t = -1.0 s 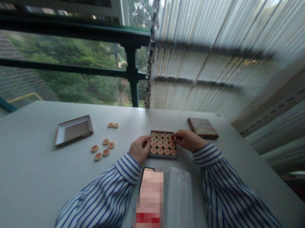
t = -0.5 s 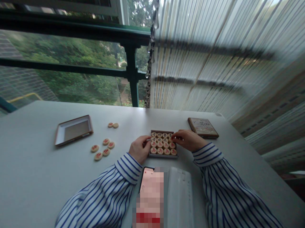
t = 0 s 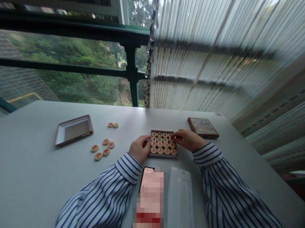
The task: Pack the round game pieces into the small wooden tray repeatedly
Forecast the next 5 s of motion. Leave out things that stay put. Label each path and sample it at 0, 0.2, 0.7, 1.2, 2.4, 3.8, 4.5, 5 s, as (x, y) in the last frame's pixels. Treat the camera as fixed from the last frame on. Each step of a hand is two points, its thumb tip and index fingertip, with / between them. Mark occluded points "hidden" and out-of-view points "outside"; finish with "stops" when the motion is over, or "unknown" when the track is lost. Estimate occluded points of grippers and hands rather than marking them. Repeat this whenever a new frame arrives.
left hand: (150, 142)/(152, 137) (150, 142)/(152, 138) (150, 141)/(152, 137) (151, 141)/(152, 138) (149, 139)/(149, 136) (143, 152)/(144, 149) (123, 144)/(124, 143) (105, 146)/(103, 144)
right hand: (174, 139)/(171, 139) (174, 139)/(171, 139) (175, 142)/(170, 140) (174, 145)/(169, 144) (180, 128)/(176, 127) (169, 138)/(164, 137) (159, 137)/(155, 135) (130, 139)/(127, 138)

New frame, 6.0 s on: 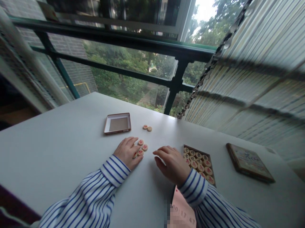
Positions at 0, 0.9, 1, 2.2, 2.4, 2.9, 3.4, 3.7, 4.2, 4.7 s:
round wooden game piece with red character: (140, 153) (143, 151) (143, 151) (155, 155) (157, 154) (170, 155) (185, 156) (191, 158) (185, 160) (188, 165)
left hand: (141, 155)/(141, 149) (144, 154)/(142, 149) (145, 154)/(142, 149) (155, 158)/(155, 151) (158, 158)/(158, 152) (170, 158)/(170, 151) (186, 160)/(186, 153) (192, 162)/(192, 155) (186, 165)/(186, 158) (189, 169)/(190, 164)
right hand: (157, 158)/(152, 155) (158, 159)/(153, 155) (158, 159)/(153, 155) (171, 154)/(165, 150) (176, 155)/(170, 151) (189, 158)/(183, 153) (198, 158)/(191, 154) (200, 159)/(194, 155) (200, 159)/(193, 155) (195, 164)/(190, 163)

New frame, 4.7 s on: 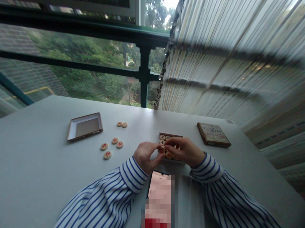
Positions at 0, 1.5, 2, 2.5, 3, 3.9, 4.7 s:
round wooden game piece with red character: (161, 149) (161, 147) (161, 147) (162, 147) (167, 142) (176, 138) (176, 140)
left hand: (162, 153)/(163, 148) (160, 150)/(161, 146) (161, 148)/(160, 146) (159, 147)/(160, 145) (158, 149)/(159, 145) (157, 152)/(160, 146) (157, 152)/(160, 146)
right hand: (166, 147)/(163, 148) (164, 149)/(162, 149) (164, 151)/(160, 148) (163, 152)/(160, 146) (168, 147)/(166, 141) (176, 140)/(175, 136) (177, 141)/(176, 139)

